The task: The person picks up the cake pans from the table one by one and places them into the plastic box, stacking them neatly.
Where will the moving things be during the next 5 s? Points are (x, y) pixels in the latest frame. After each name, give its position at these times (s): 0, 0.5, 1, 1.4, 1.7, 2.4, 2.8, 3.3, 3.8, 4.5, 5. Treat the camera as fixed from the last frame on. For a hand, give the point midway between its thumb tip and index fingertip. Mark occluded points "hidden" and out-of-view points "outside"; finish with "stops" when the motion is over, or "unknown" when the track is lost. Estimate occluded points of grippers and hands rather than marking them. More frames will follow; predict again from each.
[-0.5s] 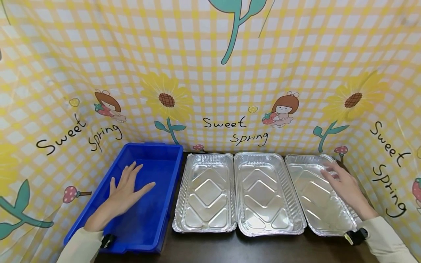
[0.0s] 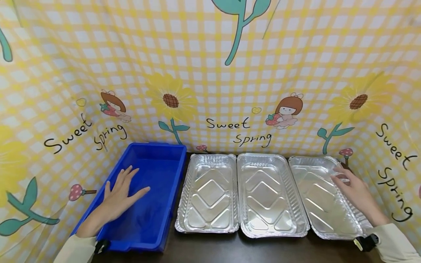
left hand: (138, 177) (130, 180) (120, 185) (113, 186) (108, 187) (106, 191) (110, 191) (113, 193) (114, 194) (111, 197) (108, 197)
right hand: (323, 172) (328, 175) (334, 179) (340, 180) (341, 181) (345, 183) (349, 185) (350, 189) (348, 192) (349, 193) unknown

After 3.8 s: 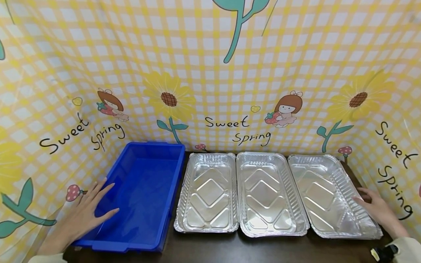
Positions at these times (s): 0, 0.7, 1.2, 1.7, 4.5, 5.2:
aluminum foil cake pan: (330, 195) (330, 195) (330, 195) hidden (334, 176) (317, 175)

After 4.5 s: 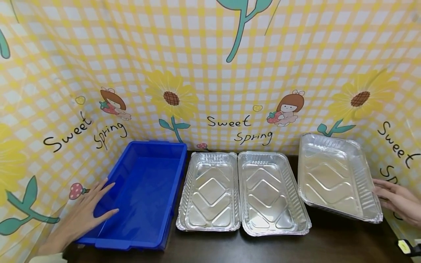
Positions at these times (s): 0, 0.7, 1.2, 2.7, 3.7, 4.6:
aluminum foil cake pan: (335, 176) (319, 175) (305, 175) (274, 173) (253, 172) (236, 170)
right hand: (355, 180) (344, 179) (330, 179) (299, 175) (278, 171) (261, 169)

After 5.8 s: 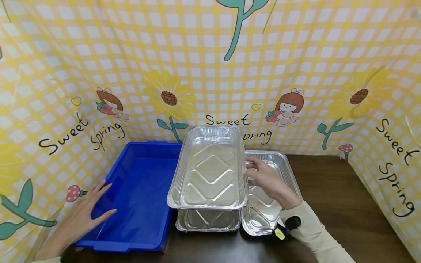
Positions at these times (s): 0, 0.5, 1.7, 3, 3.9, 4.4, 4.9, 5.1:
aluminum foil cake pan: (210, 167) (204, 168) (186, 172) (161, 178) (149, 181) (143, 181) stops
right hand: (236, 166) (229, 167) (212, 167) (187, 172) (174, 175) (169, 175) stops

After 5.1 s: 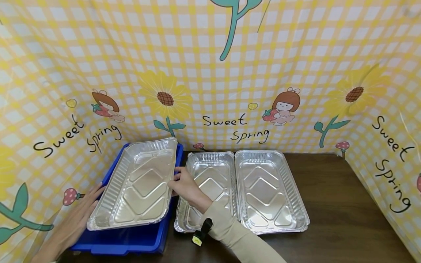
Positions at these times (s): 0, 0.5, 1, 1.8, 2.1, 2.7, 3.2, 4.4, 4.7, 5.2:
aluminum foil cake pan: (138, 183) (136, 185) (135, 186) (133, 188) (134, 188) (133, 189) (133, 191) (135, 191) (136, 191) (138, 194)
right hand: (165, 176) (162, 177) (160, 177) (153, 179) (152, 180) (151, 181) (151, 182) (153, 185) (151, 187) (150, 188)

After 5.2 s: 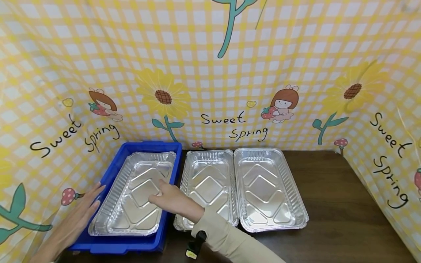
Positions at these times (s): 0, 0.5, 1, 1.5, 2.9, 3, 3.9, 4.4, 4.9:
right hand: (149, 187) (153, 186) (164, 182) (170, 179) (185, 179) (185, 179) (189, 178) (197, 178) (204, 177)

